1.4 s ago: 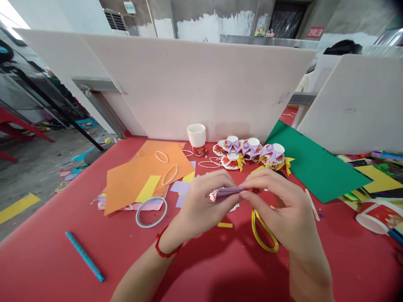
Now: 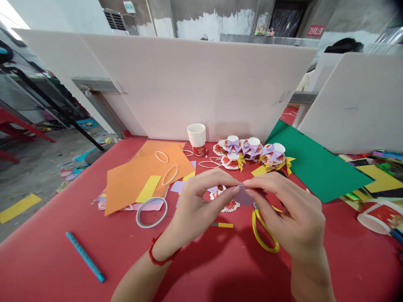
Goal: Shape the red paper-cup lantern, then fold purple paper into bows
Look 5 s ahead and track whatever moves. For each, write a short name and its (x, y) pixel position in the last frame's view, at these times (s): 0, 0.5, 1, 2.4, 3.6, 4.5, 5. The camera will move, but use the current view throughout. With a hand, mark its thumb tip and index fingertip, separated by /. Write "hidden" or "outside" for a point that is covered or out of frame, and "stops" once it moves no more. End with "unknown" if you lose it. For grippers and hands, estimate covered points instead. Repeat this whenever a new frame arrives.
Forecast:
purple folding paper: (243, 195) (236, 194) (229, 195) (227, 196) (232, 195) (241, 201) (241, 196)
left hand: (241, 186)/(245, 194) (234, 182)/(240, 195) (229, 180)/(234, 191) (230, 176)/(231, 186) (229, 182)/(232, 195) (235, 192)/(242, 205) (239, 196)/(239, 204)
right hand: (250, 187)/(240, 189) (248, 187)/(235, 186) (242, 192)/(229, 184) (246, 192)/(224, 190) (231, 190)/(229, 185) (234, 197)/(237, 196) (235, 196)/(237, 198)

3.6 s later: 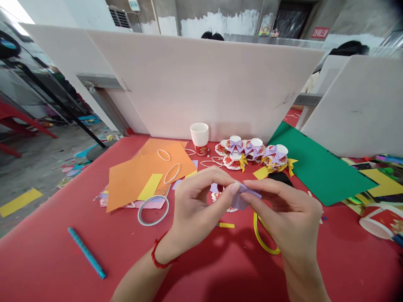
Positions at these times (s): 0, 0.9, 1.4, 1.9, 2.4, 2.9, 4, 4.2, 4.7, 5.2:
purple folding paper: (242, 195) (252, 202) (251, 197) (251, 200) (242, 198) (254, 204) (254, 209) (252, 204) (257, 200) (253, 201)
left hand: (240, 182)/(243, 195) (246, 193)/(254, 206) (251, 196)/(250, 205) (247, 199)/(253, 211) (236, 183)/(233, 199) (253, 189)/(249, 202) (247, 193)/(241, 214) (246, 184)/(238, 205) (247, 193)/(235, 214) (246, 194)/(227, 210)
right hand: (240, 190)/(239, 185) (244, 198)/(248, 197) (245, 196)/(248, 199) (246, 197)/(249, 203) (253, 185)/(253, 194) (255, 183)/(256, 195) (249, 188)/(249, 202) (250, 185)/(251, 188) (249, 187)/(248, 189) (252, 182)/(251, 196)

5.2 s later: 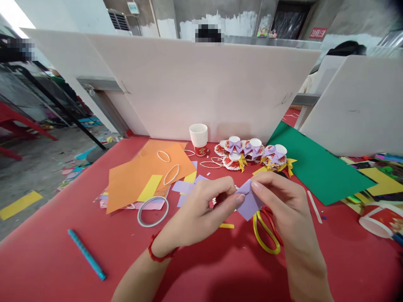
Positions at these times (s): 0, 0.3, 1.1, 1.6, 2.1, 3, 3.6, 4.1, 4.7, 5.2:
purple folding paper: (248, 200) (242, 203) (244, 205) (240, 187) (234, 189) (237, 198) (237, 202) (233, 200) stops
left hand: (241, 193)/(222, 209) (238, 188)/(230, 210) (247, 192)/(233, 215) (222, 182)/(239, 186) (250, 188)/(237, 190) (246, 193)/(223, 202) (233, 187)/(242, 199) (233, 187)/(240, 197) (232, 187)/(237, 199) (230, 187)/(237, 200)
right hand: (248, 182)/(246, 195) (245, 186)/(243, 201) (246, 187)/(244, 202) (259, 192)/(248, 203) (254, 190)/(241, 199) (246, 194)/(251, 206) (247, 194)/(247, 193) (250, 201)/(234, 194) (242, 197)/(235, 185) (245, 203)/(229, 189)

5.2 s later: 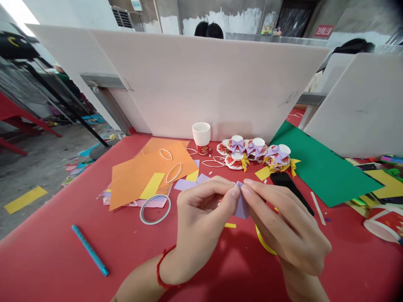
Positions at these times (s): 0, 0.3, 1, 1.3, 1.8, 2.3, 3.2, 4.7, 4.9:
purple folding paper: (241, 202) (240, 201) (245, 196) (248, 199) (246, 202) (249, 209) (247, 206) (245, 198) (245, 200)
left hand: (239, 188)/(248, 202) (240, 183)/(246, 195) (247, 183)/(249, 194) (249, 189)/(254, 198) (251, 195)/(251, 203) (254, 199)/(254, 213) (253, 200)/(254, 216) (252, 190)/(249, 205) (251, 191)/(248, 205)
right hand: (254, 204)/(239, 189) (249, 199)/(238, 189) (250, 192)/(253, 191) (252, 194)/(256, 201) (252, 193)/(257, 198) (247, 200)/(252, 204) (251, 191)/(257, 207) (257, 189)/(255, 202) (254, 188)/(253, 201)

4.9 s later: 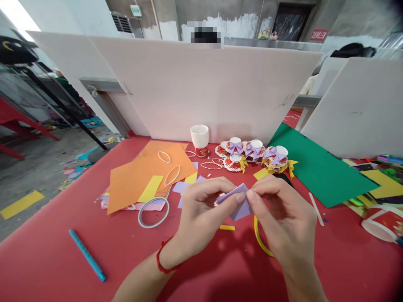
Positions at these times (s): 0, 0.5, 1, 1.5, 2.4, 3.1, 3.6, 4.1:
purple folding paper: (238, 201) (237, 209) (241, 208) (238, 216) (233, 208) (231, 197) (239, 198) (238, 181)
left hand: (244, 192)/(241, 206) (241, 191)/(241, 208) (242, 192)/(244, 213) (238, 205)/(239, 233) (230, 190)/(239, 215) (230, 177)/(231, 197) (233, 187)/(248, 196) (227, 183)/(232, 203)
right hand: (247, 189)/(246, 202) (242, 196)/(247, 216) (246, 192)/(245, 201) (235, 205)/(241, 212) (262, 217)/(234, 199) (237, 192)/(236, 187) (251, 191)/(247, 198) (249, 208)/(240, 199)

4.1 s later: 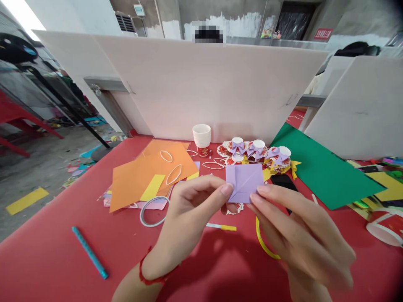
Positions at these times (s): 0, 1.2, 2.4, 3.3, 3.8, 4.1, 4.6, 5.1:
purple folding paper: (244, 183) (257, 183) (250, 199) (251, 184) (249, 192) (250, 190) (252, 188) (245, 190)
left hand: (233, 185)/(239, 206) (245, 197)/(245, 217) (237, 194)/(235, 212) (248, 184)/(261, 192) (251, 185)/(266, 208) (252, 190)/(262, 198) (249, 197)/(261, 176) (238, 179)/(253, 172)
right hand: (255, 210)/(248, 202) (261, 189)/(278, 189) (254, 189)/(269, 183) (237, 197)/(248, 204) (234, 202)/(258, 210) (254, 194)/(262, 208) (257, 193)/(264, 202) (258, 191)/(265, 198)

